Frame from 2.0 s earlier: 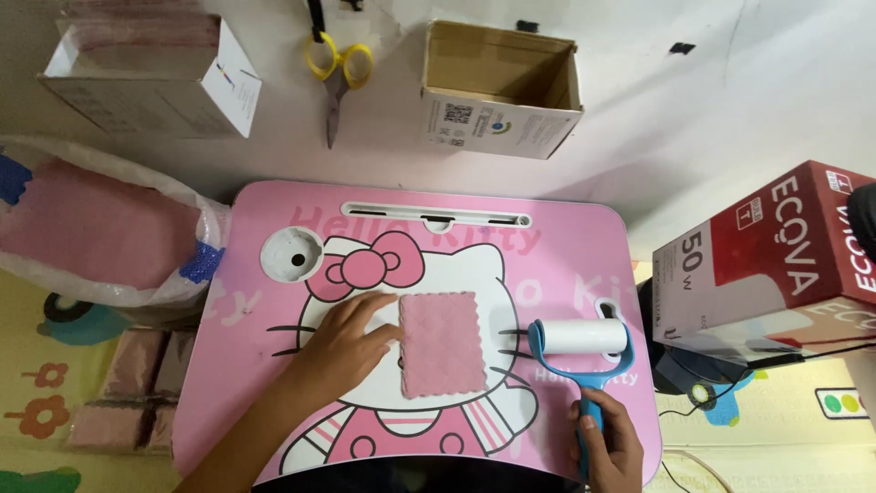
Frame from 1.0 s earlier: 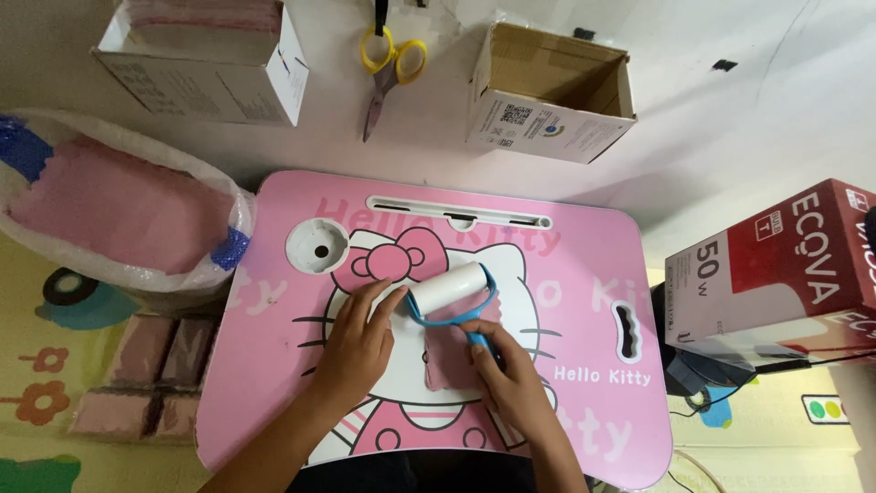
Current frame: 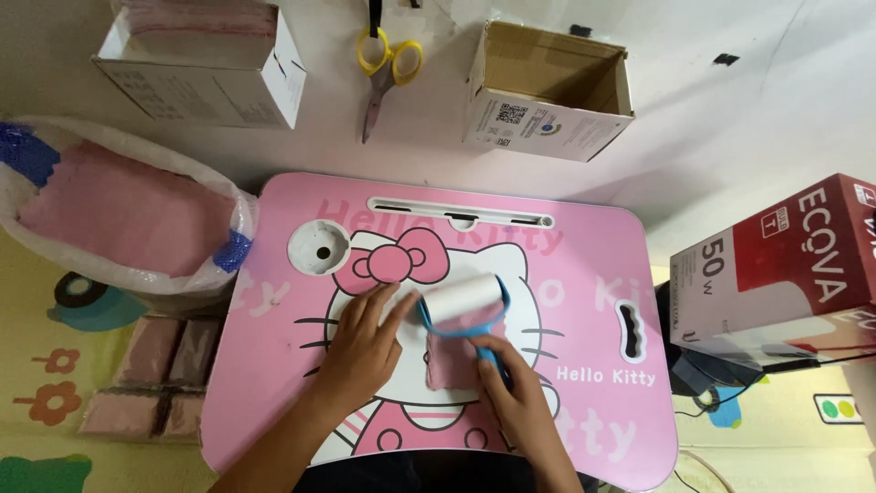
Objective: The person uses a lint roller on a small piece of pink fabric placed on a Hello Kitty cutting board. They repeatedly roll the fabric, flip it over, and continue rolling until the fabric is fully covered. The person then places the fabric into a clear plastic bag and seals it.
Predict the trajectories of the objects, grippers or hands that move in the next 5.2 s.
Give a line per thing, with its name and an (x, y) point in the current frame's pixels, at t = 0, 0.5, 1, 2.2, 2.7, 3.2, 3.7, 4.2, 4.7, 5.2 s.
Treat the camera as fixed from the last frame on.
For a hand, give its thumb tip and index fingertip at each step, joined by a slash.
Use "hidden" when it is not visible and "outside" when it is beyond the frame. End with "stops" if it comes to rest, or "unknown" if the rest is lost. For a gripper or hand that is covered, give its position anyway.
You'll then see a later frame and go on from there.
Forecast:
blue lint roller with white roll: (463, 300) (497, 383) (439, 359) (513, 388) (456, 291) (505, 350) (444, 316) (510, 336) (478, 325) (498, 350)
left hand: (388, 331)/(416, 294) (401, 338)/(431, 315) (393, 335)/(430, 300) (402, 342)/(437, 319) (389, 328)/(407, 286) (403, 343)/(435, 320) (398, 335)/(417, 292) (410, 345)/(441, 322) (403, 344)/(435, 312) (406, 346)/(438, 319)
right hand: (485, 361)/(471, 347) (556, 437)/(533, 434) (514, 382)/(485, 387) (569, 440)/(546, 439) (486, 342)/(466, 332) (567, 393)/(545, 385) (508, 335)/(490, 340) (570, 369)/(548, 366) (519, 378)/(501, 367) (518, 413)/(500, 396)

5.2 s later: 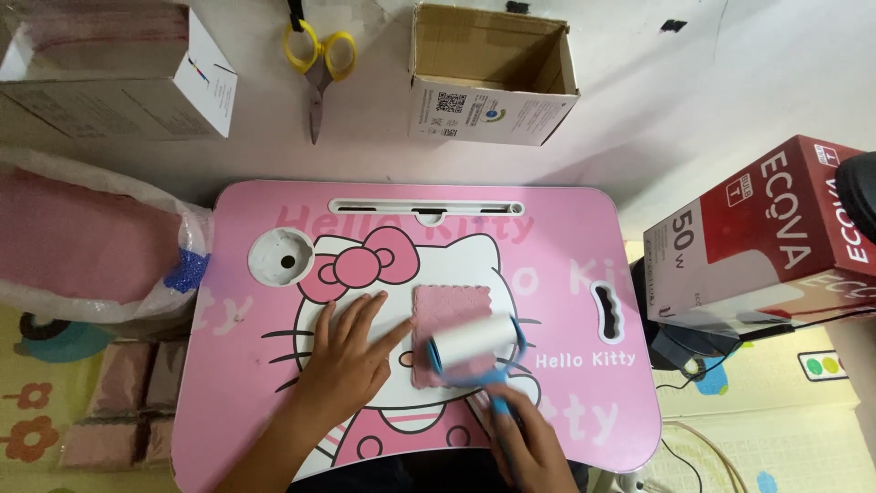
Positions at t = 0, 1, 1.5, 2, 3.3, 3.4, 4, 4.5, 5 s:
blue lint roller with white roll: (474, 344) (461, 360) (455, 353) (534, 345) (437, 60) (435, 60) (483, 66) stops
small pink scalloped cloth: (449, 322) (449, 322) (449, 322) (449, 322) (449, 322) (449, 322) (449, 322) (455, 338) (446, 336)
left hand: (380, 348)/(409, 318) (381, 346)/(408, 317) (380, 352)/(410, 322) (382, 354)/(413, 324) (375, 348)/(405, 320) (376, 347)/(401, 317) (412, 319)/(407, 279) (420, 303)/(419, 294) (418, 300)/(420, 292)
right hand: (497, 406)/(478, 390) (514, 415)/(491, 408) (500, 412)/(476, 403) (577, 444)/(565, 418) (516, 48)/(509, 108) (499, 39)/(484, 88) (473, 369)/(451, 364) (479, 310)/(480, 281) (485, 299)/(484, 293)

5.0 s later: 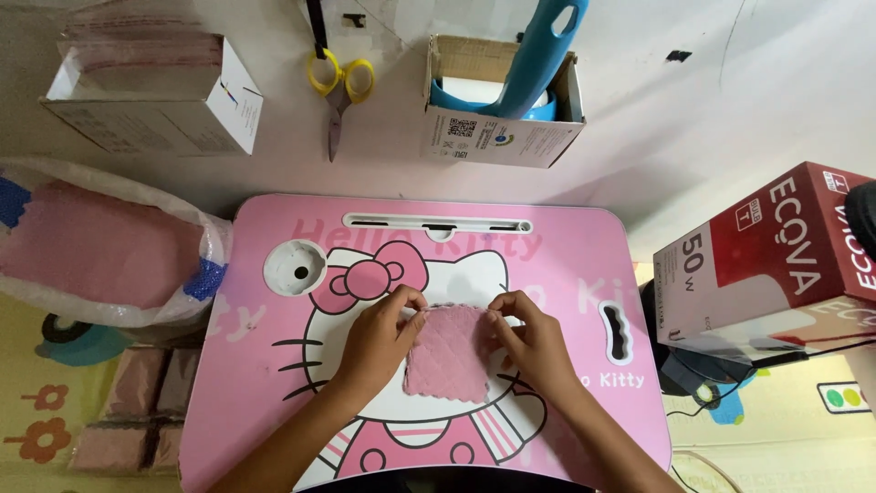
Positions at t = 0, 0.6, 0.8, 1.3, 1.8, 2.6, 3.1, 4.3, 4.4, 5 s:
blue lint roller with white roll: (489, 96) (489, 96) (489, 96) (489, 96) (489, 96) (489, 96) (489, 96) (577, 197) (571, 230) (454, 334)
small pink scalloped cloth: (449, 353) (449, 365) (448, 365) (448, 367) (449, 370) (440, 353) (433, 347) (432, 358) stops
left hand: (423, 316)/(425, 308) (419, 345)/(425, 334) (412, 361)/(421, 355) (410, 387)/(413, 384) (412, 390)/(412, 386) (389, 336)/(410, 318) stops
right hand: (489, 318)/(488, 312) (483, 351)/(482, 341) (486, 368)/(481, 360) (482, 391)/(477, 390) (483, 402)/(474, 390) (445, 437)/(432, 402) (441, 381)/(409, 363) (673, 283)/(708, 248) (667, 308)/(689, 276) (498, 397)/(476, 377)

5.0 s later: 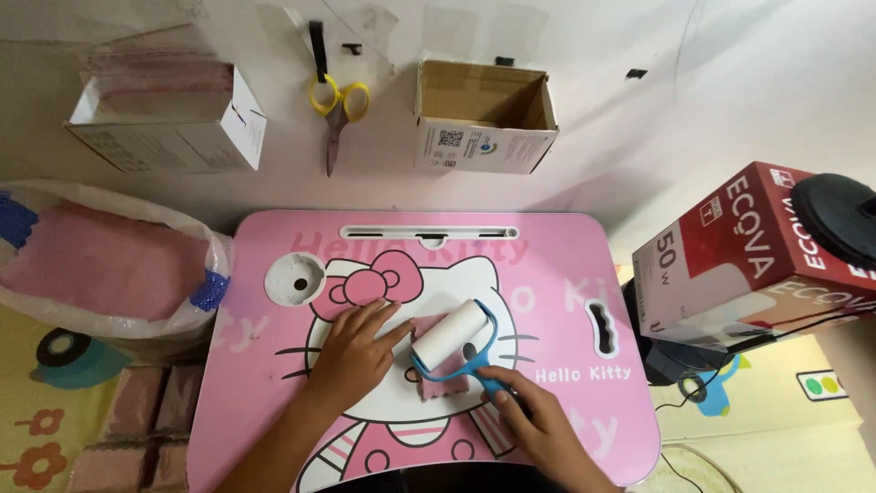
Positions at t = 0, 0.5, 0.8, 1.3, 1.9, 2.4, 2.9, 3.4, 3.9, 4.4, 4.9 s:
blue lint roller with white roll: (453, 338) (480, 373) (452, 318) (475, 356) (467, 349) (434, 339) (466, 374) (462, 377) (422, 361) (474, 403) (460, 317)
right hand: (500, 392)/(478, 375) (520, 432)/(503, 412) (488, 375)/(473, 354) (536, 381)/(515, 372) (526, 363)/(504, 360) (492, 356)/(472, 356) (526, 393)/(505, 391) (522, 397)/(500, 394) (480, 381)/(459, 383) (510, 487)/(498, 454) (472, 389)/(468, 357)

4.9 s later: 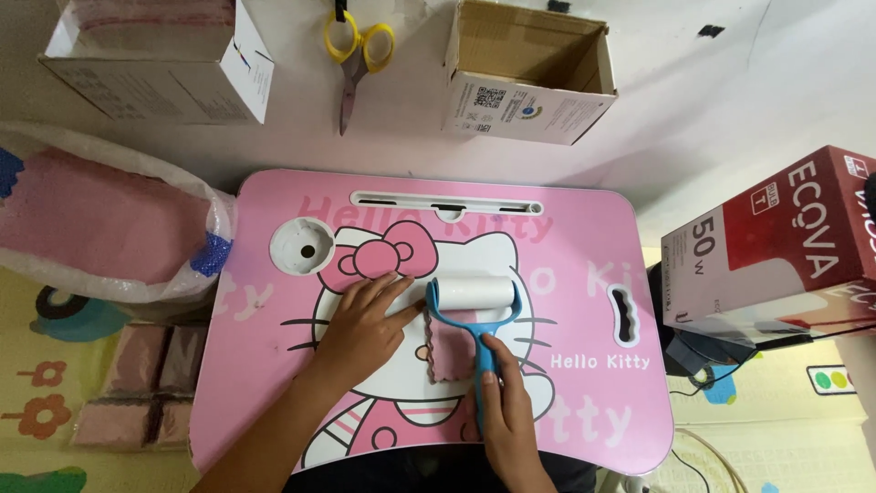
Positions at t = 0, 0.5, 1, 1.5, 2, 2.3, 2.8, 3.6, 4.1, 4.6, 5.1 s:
blue lint roller with white roll: (474, 294) (489, 369) (443, 323) (458, 333) (478, 349) (483, 366) (452, 360) (450, 362) (529, 358) (551, 325) (568, 318)
small pink scalloped cloth: (450, 341) (450, 341) (450, 341) (450, 341) (450, 341) (450, 341) (450, 341) (450, 341) (498, 343) (489, 354) (533, 355)
left hand: (394, 320)/(424, 305) (394, 319)/(428, 301) (397, 322)/(425, 301) (392, 320)/(428, 301) (392, 320)/(427, 302) (390, 318)/(428, 302) (392, 321)/(426, 302) (390, 319)/(425, 301) (453, 344)/(482, 327) (438, 329)/(466, 326) (467, 324)/(458, 339)
right hand: (489, 374)/(485, 339) (538, 443)/(519, 414) (512, 360)/(483, 346) (528, 374)/(499, 358) (551, 389)/(525, 380) (558, 390)/(533, 387) (525, 385)/(498, 385) (521, 398)/(495, 392) (591, 424)/(575, 406) (595, 397)/(583, 377) (606, 394)/(595, 371)

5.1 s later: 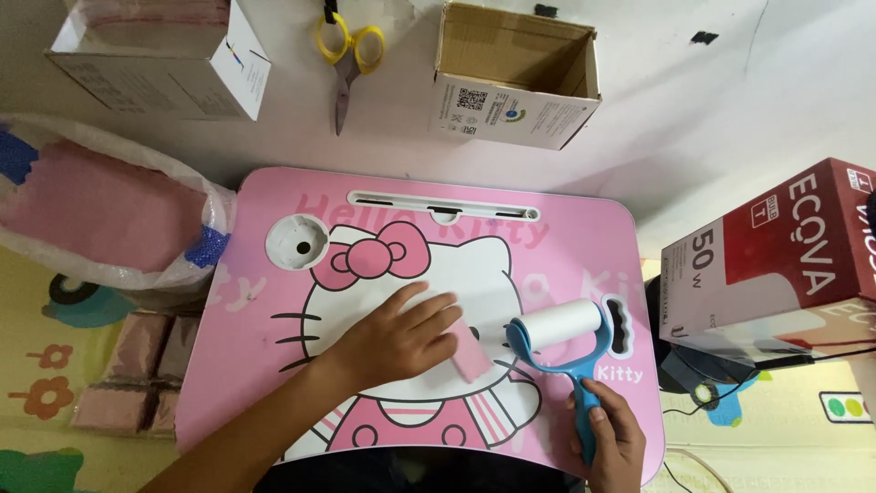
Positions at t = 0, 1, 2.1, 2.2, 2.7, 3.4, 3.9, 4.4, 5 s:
blue lint roller with white roll: (560, 326) (435, 341) (419, 333) (419, 333) (445, 361) (428, 321) (402, 315) (413, 318) (438, 362)
small pink scalloped cloth: (464, 348) (321, 330) stops
left hand: (450, 325)/(440, 339) (357, 319)/(388, 301) (365, 316)/(390, 305) (365, 316)/(390, 305) (358, 317)/(391, 305) (365, 318)/(398, 307) (364, 318)/(392, 303) (359, 320)/(388, 304) (357, 320)/(394, 306)
right hand: (595, 405)/(585, 381) (463, 418)/(449, 395) (465, 396)/(449, 380) (464, 397)/(449, 380) (496, 422)/(480, 405) (499, 343)/(478, 340) (474, 332)/(452, 328) (474, 349)/(454, 341) (474, 431)/(460, 414)

